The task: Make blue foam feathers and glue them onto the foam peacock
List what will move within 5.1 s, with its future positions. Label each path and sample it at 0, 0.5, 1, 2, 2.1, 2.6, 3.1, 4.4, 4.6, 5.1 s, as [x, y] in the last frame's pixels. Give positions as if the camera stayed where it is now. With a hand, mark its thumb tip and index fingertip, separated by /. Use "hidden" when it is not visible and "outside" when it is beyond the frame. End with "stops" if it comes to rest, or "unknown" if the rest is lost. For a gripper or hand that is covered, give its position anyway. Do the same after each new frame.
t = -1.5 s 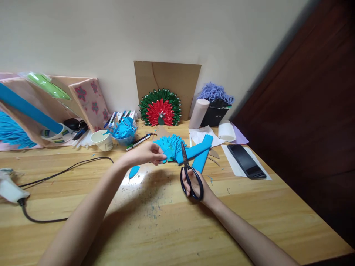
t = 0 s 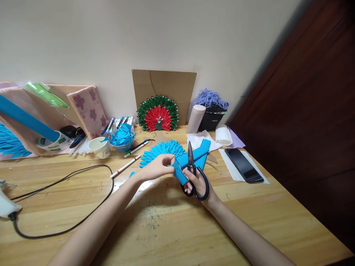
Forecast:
black scissors: [193, 173] [197, 170] [184, 183] stops
small blue foam piece: [180, 173] [186, 167] [173, 157] [174, 157] [173, 157] [171, 156] [170, 156] [173, 162] stops
left hand: [177, 171]/[171, 169] [187, 162]/[180, 165] [172, 148]/[165, 152] [172, 151]/[166, 153] [172, 150]/[166, 153] [172, 149]/[165, 152] [172, 149]/[165, 152] [177, 158]/[172, 160] stops
right hand: [184, 169]/[183, 175] [188, 166]/[187, 173] [195, 179]/[177, 189] [191, 182]/[177, 191] [189, 182]/[178, 190] [186, 185]/[178, 191] [181, 183]/[178, 191] [193, 179]/[177, 192] [193, 179]/[178, 192] [187, 180]/[178, 191]

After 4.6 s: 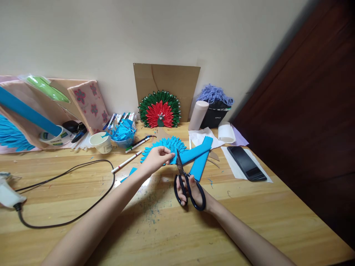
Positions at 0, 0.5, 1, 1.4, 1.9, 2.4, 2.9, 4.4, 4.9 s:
left hand: [177, 154]/[172, 157] [175, 154]/[170, 156] [175, 153]/[170, 157] [176, 157]/[172, 161] [173, 151]/[168, 156] [176, 150]/[166, 155] [174, 150]/[165, 156] [172, 148]/[167, 154] [177, 152]/[169, 156]
right hand: [194, 175]/[178, 188] [188, 177]/[179, 188] [190, 176]/[179, 189] [190, 176]/[179, 188] [187, 176]/[179, 186] [193, 175]/[178, 189] [191, 176]/[180, 189] [183, 178]/[179, 188] [192, 175]/[179, 189]

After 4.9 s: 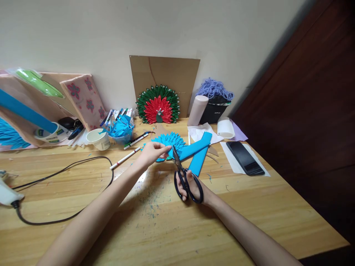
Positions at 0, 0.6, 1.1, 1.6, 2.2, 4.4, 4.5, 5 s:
black scissors: [183, 175] [183, 175] [183, 175] [183, 175] [183, 176] [200, 162] stops
left hand: [175, 147]/[168, 152] [176, 148]/[169, 154] [176, 148]/[169, 154] [176, 153]/[167, 161] [173, 153]/[167, 162] [179, 196]/[185, 183] [175, 176]/[178, 163] [154, 143]/[158, 142]
right hand: [191, 171]/[178, 184] [189, 171]/[177, 183] [192, 170]/[177, 183] [193, 170]/[178, 184] [189, 171]/[177, 184] [206, 158]/[192, 166] stops

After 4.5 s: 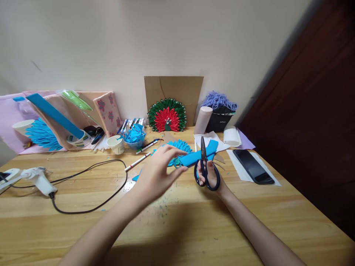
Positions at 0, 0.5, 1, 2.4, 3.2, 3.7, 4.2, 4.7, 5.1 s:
black scissors: [205, 166] [200, 167] [194, 170] [242, 151] [222, 163] [220, 159] [199, 163] stops
small blue foam piece: hidden hidden [140, 182] [145, 174] stops
long blue foam strip: [195, 156] [195, 156] [195, 156] [202, 157] [205, 167] stops
left hand: [183, 173]/[185, 163] [163, 148]/[167, 147] [143, 167]/[142, 159] [195, 161]/[193, 156] [183, 162]/[183, 163] [166, 166]/[169, 166] [140, 177]/[140, 173] [146, 176]/[145, 174] [145, 174]/[145, 177]
right hand: [210, 161]/[198, 170] [211, 161]/[200, 170] [208, 163]/[198, 172] [246, 144]/[227, 153] [214, 161]/[217, 164] [217, 161]/[222, 161] [199, 160]/[201, 160] [149, 175]/[149, 176] [148, 175]/[148, 174]

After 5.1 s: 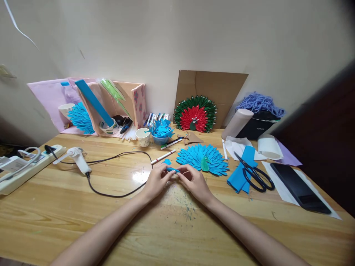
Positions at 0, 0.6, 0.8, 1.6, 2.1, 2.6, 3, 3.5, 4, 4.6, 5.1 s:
left hand: [175, 171]/[174, 174] [178, 175]/[177, 177] [178, 174]/[177, 179] [177, 174]/[178, 178] [176, 174]/[177, 177] [176, 175]/[177, 173] [176, 175]/[176, 175] [176, 176]/[176, 176] [170, 171]/[171, 171] [173, 176]/[174, 176] [177, 176]/[178, 179]
right hand: [179, 173]/[177, 171] [181, 174]/[179, 173] [181, 175]/[178, 175] [179, 178]/[177, 176] [181, 176]/[178, 176] [181, 176]/[178, 176] [180, 176]/[178, 176] [180, 177]/[179, 178] [184, 174]/[183, 175] [181, 177]/[180, 178] [181, 177]/[180, 178]

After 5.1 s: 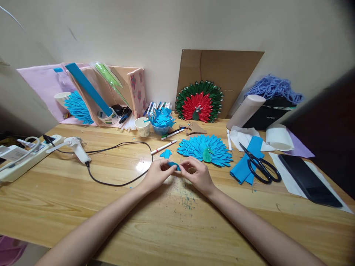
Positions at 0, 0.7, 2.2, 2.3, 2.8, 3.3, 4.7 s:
small blue foam piece: [174, 166] [174, 166] [174, 162] [174, 162] [176, 163] [176, 163] [178, 158]
left hand: [177, 167]/[178, 170] [175, 164]/[175, 171] [175, 162]/[177, 158] [175, 165]/[179, 158] [174, 164]/[178, 162] [175, 165]/[179, 163] [169, 157]/[170, 157]
right hand: [181, 167]/[179, 168] [180, 169]/[177, 171] [180, 161]/[178, 166] [179, 162]/[177, 165] [179, 163]/[177, 165] [179, 164]/[178, 164] [185, 160]/[185, 161]

